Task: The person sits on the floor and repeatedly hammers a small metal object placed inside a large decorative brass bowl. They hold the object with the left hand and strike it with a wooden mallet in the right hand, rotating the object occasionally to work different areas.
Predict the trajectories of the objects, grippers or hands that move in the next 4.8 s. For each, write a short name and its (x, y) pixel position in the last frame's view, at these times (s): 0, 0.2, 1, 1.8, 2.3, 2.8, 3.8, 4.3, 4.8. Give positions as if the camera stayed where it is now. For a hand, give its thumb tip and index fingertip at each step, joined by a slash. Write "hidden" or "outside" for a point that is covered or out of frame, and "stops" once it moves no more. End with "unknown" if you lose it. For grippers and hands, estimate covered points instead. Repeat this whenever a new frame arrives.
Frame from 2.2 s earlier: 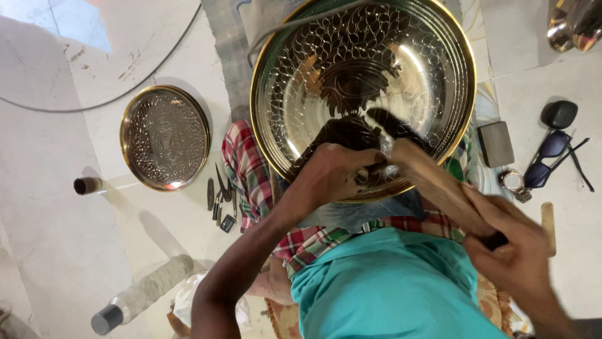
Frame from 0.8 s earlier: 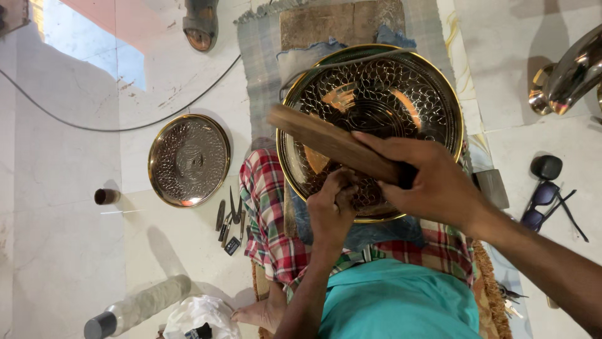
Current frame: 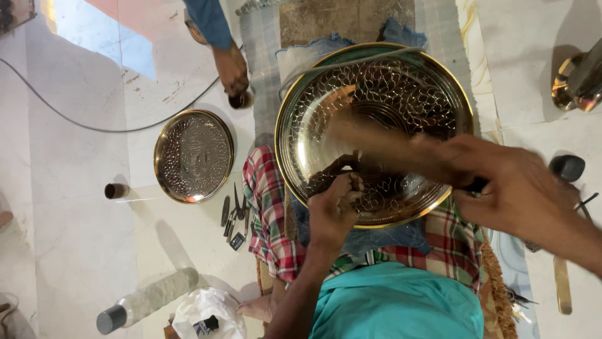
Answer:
wooden mallet stick: (404, 155) (391, 161) (389, 169) (350, 151) (361, 136) (432, 179) (452, 247) (429, 193) (392, 178)
small metal chisel: (353, 181) (346, 180) (339, 194) (344, 196) (351, 191) (368, 193) (384, 206) (350, 190) (355, 206)
left hand: (344, 196)/(356, 177) (349, 205)/(352, 176) (344, 206)/(347, 188) (349, 201)/(351, 196) (354, 206)/(357, 196) (363, 209)/(374, 194) (386, 211)/(395, 208) (354, 199)/(354, 186) (355, 213)/(349, 185)
right hand: (444, 191)/(414, 140) (434, 194)/(396, 136) (444, 202)/(397, 149) (413, 193)/(367, 141) (422, 188)/(373, 129) (475, 217)/(452, 158) (461, 294)/(472, 249) (441, 239)/(448, 187) (467, 199)/(408, 155)

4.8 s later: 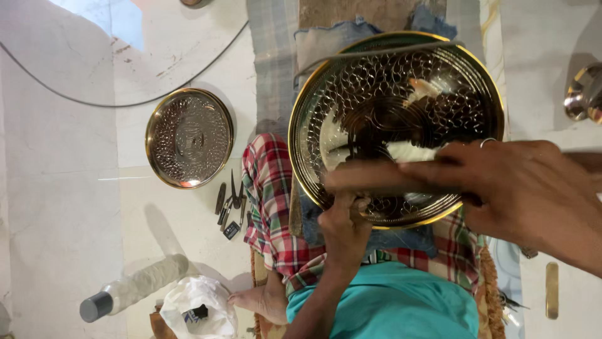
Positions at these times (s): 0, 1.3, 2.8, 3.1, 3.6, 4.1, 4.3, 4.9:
wooden mallet stick: (400, 177) (475, 246) (416, 195) (413, 155) (411, 154) (490, 196) (480, 229) (460, 258)
small metal chisel: (358, 202) (383, 212) (359, 191) (358, 193) (370, 194) (388, 201) (381, 205) (387, 204)
left hand: (357, 210)/(354, 181) (391, 213)/(422, 209) (352, 202)/(360, 182) (355, 202)/(360, 193) (362, 211)/(375, 186) (376, 212)/(402, 190) (379, 208)/(408, 199) (387, 199)/(414, 193)
right hand: (476, 205)/(419, 155) (459, 287)/(486, 250) (450, 244)/(444, 189) (455, 203)/(439, 143) (447, 197)/(436, 145) (474, 239)/(501, 201) (466, 260)/(497, 224) (454, 295)/(481, 260)

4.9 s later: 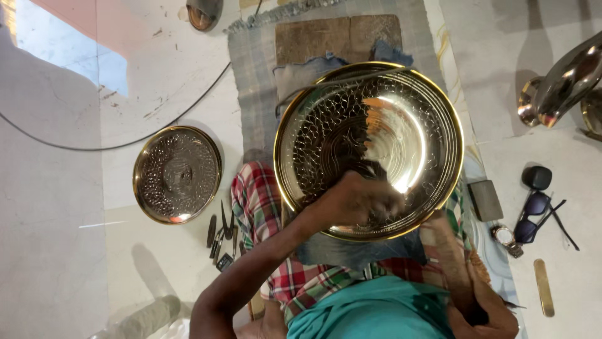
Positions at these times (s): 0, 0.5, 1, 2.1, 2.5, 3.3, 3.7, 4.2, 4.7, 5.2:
wooden mallet stick: (453, 266) (450, 262) (447, 271) (432, 219) (379, 194) (381, 177) (462, 184) (447, 255) (445, 274) (450, 272)
small metal chisel: (375, 219) (380, 216) (384, 227) (358, 213) (343, 212) (354, 211) (377, 218) (372, 224) (377, 230) (380, 222)
left hand: (375, 214)/(399, 205) (381, 222)/(405, 208) (380, 226)/(406, 226) (354, 222)/(362, 203) (351, 220)/(350, 216) (354, 224)/(360, 219) (375, 233)/(377, 221) (389, 230)/(395, 222) (376, 233)/(393, 228) (381, 223)/(408, 212)
right hand: (454, 304)/(472, 265) (447, 303)/(470, 265) (444, 310)/(463, 270) (457, 269)/(451, 214) (431, 229)/(402, 174) (440, 216)/(402, 166) (465, 236)/(468, 190) (468, 305)/(467, 255) (454, 316)/(466, 275) (445, 314)/(468, 272)

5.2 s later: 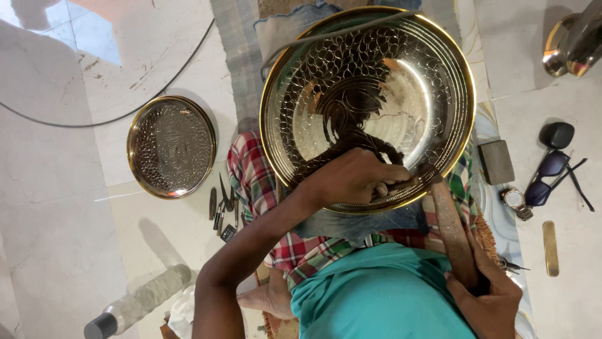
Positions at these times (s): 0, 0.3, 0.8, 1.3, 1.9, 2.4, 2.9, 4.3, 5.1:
wooden mallet stick: (454, 235) (455, 236) (457, 228) (421, 177) (380, 141) (383, 134) (402, 131) (432, 173) (445, 207)
small metal chisel: (382, 189) (381, 190) (377, 190) (364, 185) (348, 174) (363, 168) (367, 167) (385, 180) (384, 182)
left hand: (383, 190)/(412, 178) (385, 190)/(413, 185) (390, 197)/(404, 184) (364, 195)/(372, 177) (358, 184)/(356, 178) (365, 188)/(371, 171) (363, 182)/(373, 170) (375, 192)/(395, 172) (381, 181)/(407, 173)
right hand: (447, 275)/(473, 235) (448, 273)/(473, 235) (456, 258)/(478, 224) (466, 218)/(451, 171) (439, 177)/(406, 120) (440, 173)/(400, 117) (456, 182)/(426, 124) (462, 222)/(453, 170) (445, 249)/(464, 208)

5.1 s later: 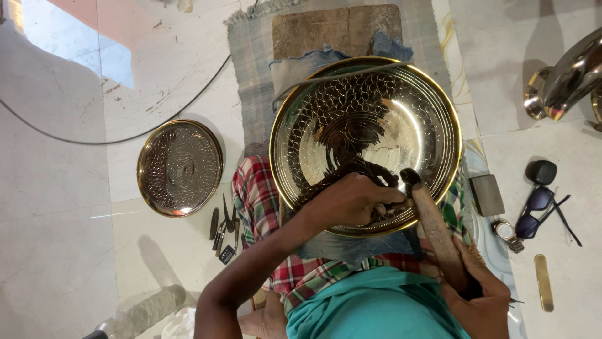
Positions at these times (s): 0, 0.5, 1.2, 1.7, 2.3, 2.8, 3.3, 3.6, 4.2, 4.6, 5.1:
wooden mallet stick: (440, 237) (487, 230) (404, 177) (381, 159) (375, 168) (400, 177) (435, 186) (446, 208) (450, 249) (447, 235) (418, 191)
small metal chisel: (381, 210) (382, 211) (364, 195) (356, 195) (365, 197) (375, 202) (376, 182) (382, 199) (382, 204) (381, 206) (369, 200)
left hand: (378, 209)/(403, 202) (377, 209)/(406, 200) (362, 210)/(365, 194) (360, 206)/(360, 196) (366, 207)/(370, 194) (374, 212)/(386, 189) (365, 191)/(380, 178) (368, 202)/(399, 188) (383, 206)/(410, 206) (373, 203)/(408, 198) (361, 206)/(380, 177)
right hand: (441, 280)/(458, 239) (466, 258)/(494, 231) (480, 214)/(439, 172) (430, 191)/(394, 135) (430, 193)/(377, 150) (450, 214)/(422, 171) (454, 234)/(453, 182) (438, 252)/(456, 210) (449, 288)/(470, 250) (451, 274)/(468, 237) (457, 232)/(445, 183)

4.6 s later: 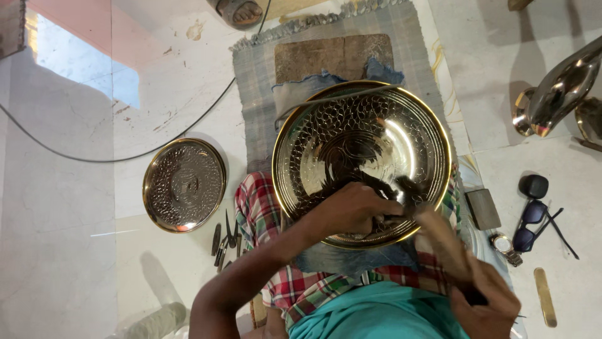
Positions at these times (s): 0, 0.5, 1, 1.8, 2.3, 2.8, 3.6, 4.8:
wooden mallet stick: (446, 250) (416, 206) (406, 174) (379, 182) (381, 181) (387, 172) (426, 243) (376, 173)
small metal chisel: (380, 220) (368, 215) (365, 203) (350, 205) (351, 209) (359, 204) (369, 215) (346, 201)
left hand: (372, 218)/(406, 213) (360, 221)/(378, 193) (361, 224)/(364, 197) (356, 224)/(356, 204) (353, 218)/(356, 215) (357, 220)/(362, 202) (356, 217)/(395, 205) (349, 218)/(351, 203)
right hand: (452, 289)/(467, 251) (456, 246)/(441, 198) (440, 206)/(411, 164) (431, 213)/(389, 162) (439, 191)/(373, 172) (446, 206)/(405, 160) (430, 289)/(443, 244) (447, 207)/(392, 159)

